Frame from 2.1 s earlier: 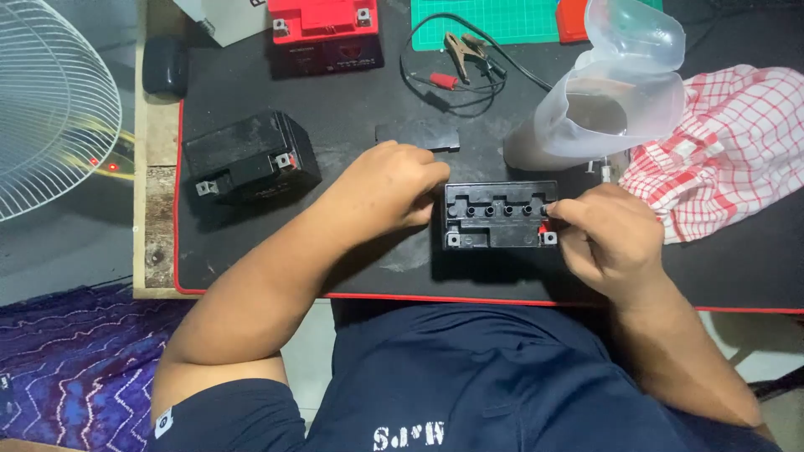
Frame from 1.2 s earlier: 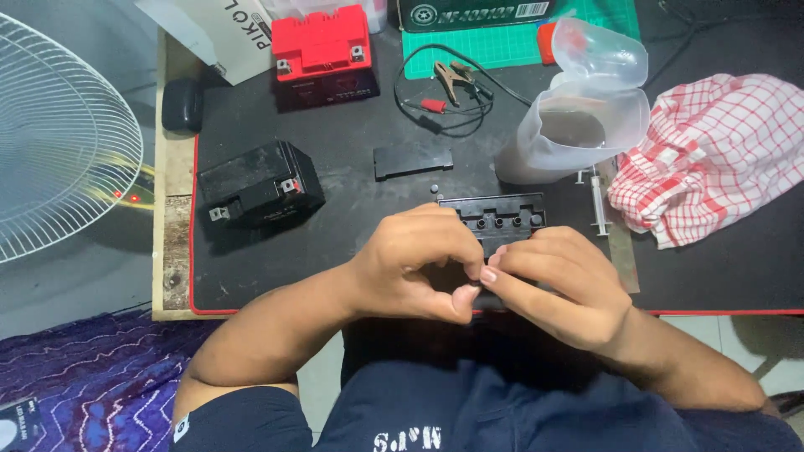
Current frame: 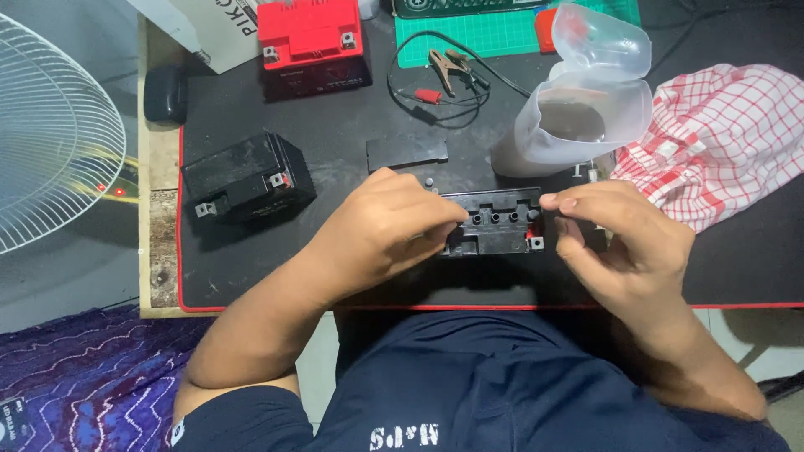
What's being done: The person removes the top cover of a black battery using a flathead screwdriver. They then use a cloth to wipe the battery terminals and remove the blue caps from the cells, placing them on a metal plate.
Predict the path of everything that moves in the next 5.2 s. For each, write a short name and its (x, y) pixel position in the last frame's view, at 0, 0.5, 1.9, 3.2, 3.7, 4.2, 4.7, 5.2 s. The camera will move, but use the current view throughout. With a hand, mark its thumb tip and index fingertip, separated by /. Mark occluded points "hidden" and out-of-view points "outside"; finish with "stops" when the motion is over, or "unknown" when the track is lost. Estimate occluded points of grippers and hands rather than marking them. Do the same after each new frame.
left hand: (451, 225)/(458, 223) (451, 217)/(457, 221) (457, 244)/(457, 226) (398, 184)/(407, 168) (432, 189)/(442, 183) (424, 167)/(437, 155) (480, 221)/(488, 224) (490, 216)/(492, 224)
right hand: (560, 215)/(566, 209) (553, 208)/(564, 209) (517, 216)/(518, 205) (523, 224)/(516, 215) (528, 222)/(519, 212) (531, 225)/(521, 212) (519, 250)/(505, 225) (525, 242)/(512, 215)

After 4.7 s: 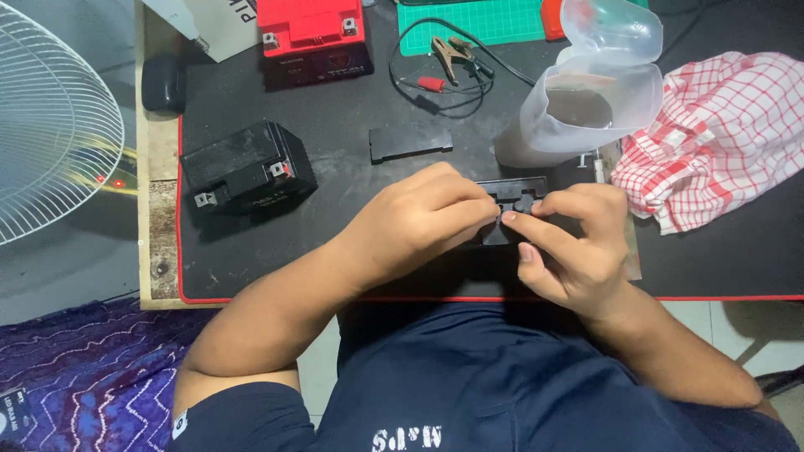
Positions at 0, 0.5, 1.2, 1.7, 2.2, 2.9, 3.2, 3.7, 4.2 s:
left hand: (484, 211)/(492, 214) (494, 207)/(497, 214) (480, 215)/(486, 218) (487, 213)/(509, 199) (487, 218)/(503, 205) (476, 231)/(505, 205) (468, 235)/(501, 197) (470, 240)/(489, 205) (464, 227)/(480, 206)
right hand: (523, 241)/(509, 216) (530, 233)/(517, 206) (529, 231)/(512, 206) (536, 233)/(514, 207) (527, 237)/(506, 207) (523, 234)/(505, 210) (525, 234)/(505, 209) (527, 225)/(503, 205) (527, 225)/(506, 206)

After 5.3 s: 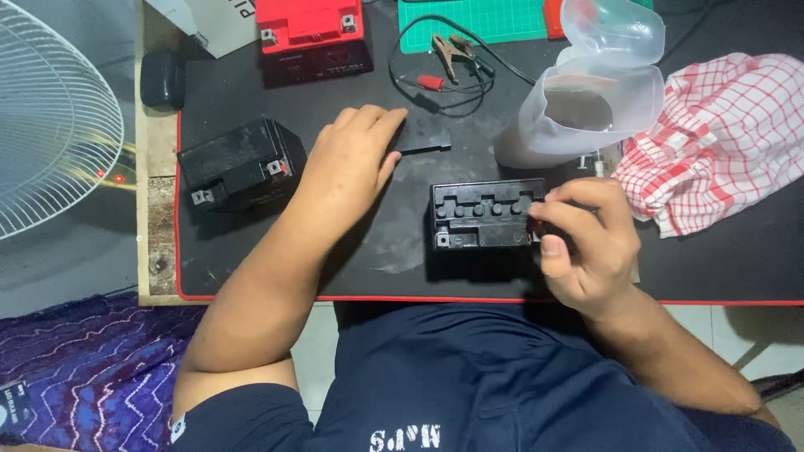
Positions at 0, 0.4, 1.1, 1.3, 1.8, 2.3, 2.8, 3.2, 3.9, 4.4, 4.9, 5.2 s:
black battery with removable cover: (485, 216) (485, 216) (485, 216) (485, 216) (485, 216) (503, 224) (498, 219) (496, 218) (489, 218) (479, 224) (414, 236) (377, 219)
flat black battery cover: (417, 134) (409, 145) (504, 200) (504, 201) (505, 203) (501, 202) (498, 202) (495, 202) (491, 203) (487, 205) (423, 216) (392, 200)
left hand: (392, 154)/(398, 116) (381, 153)/(394, 141) (464, 207)/(482, 205) (464, 209)/(486, 210) (473, 221)/(489, 187) (475, 219)/(483, 188) (483, 269)/(484, 190) (470, 256)/(476, 181) (458, 245)/(477, 203) (333, 191)/(316, 152) (390, 249)/(380, 194) (369, 237)/(356, 180)
right hand: (549, 239)/(533, 208) (604, 245)/(590, 233) (586, 249)/(560, 244) (579, 246)/(558, 240) (562, 230)/(558, 229) (559, 219)/(549, 196) (551, 224)/(534, 190) (500, 246)/(529, 187) (505, 250)/(531, 193) (508, 252)/(534, 197) (459, 255)/(470, 205) (460, 239)/(424, 153)

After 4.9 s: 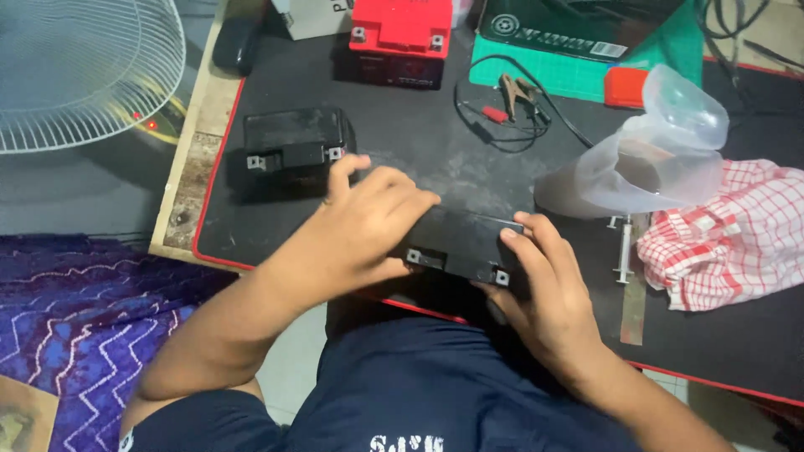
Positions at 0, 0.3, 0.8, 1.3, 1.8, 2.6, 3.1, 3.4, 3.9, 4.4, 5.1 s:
black battery with removable cover: (462, 249) (439, 224) (428, 221) (440, 185) (441, 181) (434, 152) (440, 155) stops
black battery with scuffed top: (295, 142) (295, 142) (295, 142) (295, 142) (307, 148) (329, 188) (334, 186) (327, 189) (417, 269) (500, 275) (493, 275)
flat black battery cover: (465, 234) (442, 210) (429, 207) (443, 170) (443, 165) (438, 136) (445, 139) (445, 139) (445, 139) (445, 139) (450, 145)
left hand: (422, 257)/(431, 203) (405, 240)/(412, 183) (404, 246)/(405, 186) (411, 209)/(414, 143) (318, 182)/(290, 103) (341, 225)/(318, 146) (342, 219)/(345, 164) (344, 225)/(304, 162) (428, 309)/(409, 235) (494, 313)/(497, 238) (405, 188)/(444, 110)
right hand: (484, 279)/(511, 234) (491, 264)/(484, 175) (446, 271)/(433, 174) (455, 224)/(463, 148) (455, 215)/(464, 142) (447, 189)/(452, 143) (446, 243)/(437, 216) (438, 252)/(433, 231) (486, 272)/(466, 218) (497, 324)/(532, 240) (503, 312)/(526, 244)

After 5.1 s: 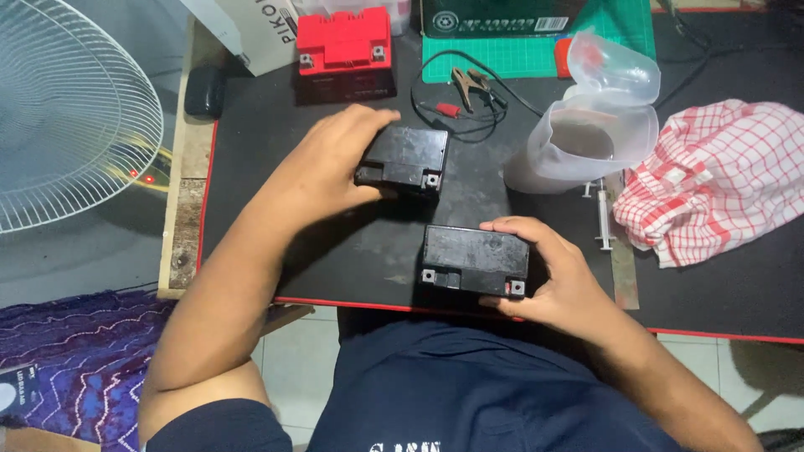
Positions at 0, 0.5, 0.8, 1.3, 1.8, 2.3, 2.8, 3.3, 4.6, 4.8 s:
black battery with removable cover: (402, 162) (336, 144) (320, 141) stops
black battery with scuffed top: (475, 262) (474, 261) (476, 260) (474, 263) (474, 265) (470, 264) (488, 269) (487, 275) (470, 271) (470, 271)
flat black battery cover: (404, 147) (334, 128) (315, 123) stops
red and white checkered cloth: (712, 180) (712, 180) (712, 180) (712, 180) (712, 180) (748, 160) (747, 172) (743, 171) (775, 168) (797, 167)
left hand: (376, 195)/(394, 115) (315, 184)/(324, 108) (324, 181)/(314, 95) (463, 297)/(463, 217) (469, 297)/(460, 225) (465, 298)/(464, 225) (492, 309)/(516, 249) (523, 325)/(525, 255) (538, 311)/(522, 259) (540, 308)/(517, 256)
right hand: (487, 297)/(495, 228) (491, 297)/(494, 227) (486, 296)/(493, 227) (491, 297)/(493, 223) (609, 238)/(606, 235) (673, 204)/(673, 187) (648, 202)/(650, 190) (650, 201)/(647, 192) outside outside

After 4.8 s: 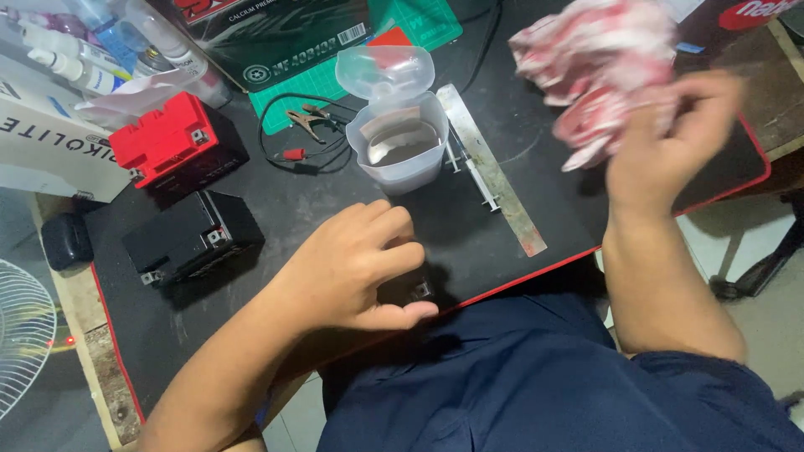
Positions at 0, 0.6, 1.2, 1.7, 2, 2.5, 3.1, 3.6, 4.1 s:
red and white checkered cloth: (595, 73) (535, 96) stops
translucent plastic container with flip lid: (400, 141) (400, 141) (419, 140) (536, 108) (600, 100) (445, 106) (371, 160) (365, 158) (365, 158)
left hand: (438, 307)/(399, 268) (305, 261)/(255, 281) (317, 252)/(274, 269) (316, 246)/(279, 265) (321, 246)/(283, 265) (331, 255)/(289, 272) (332, 250)/(286, 269) (322, 237)/(282, 261) (336, 251)/(287, 268)
right hand: (663, 103)/(670, 99) (421, 218)/(402, 122) (396, 192)/(411, 103) (523, 155)/(528, 81) (607, 131)/(605, 87) (416, 158)/(435, 71) (361, 208)/(374, 125) (416, 160)/(400, 99) (506, 4)/outside

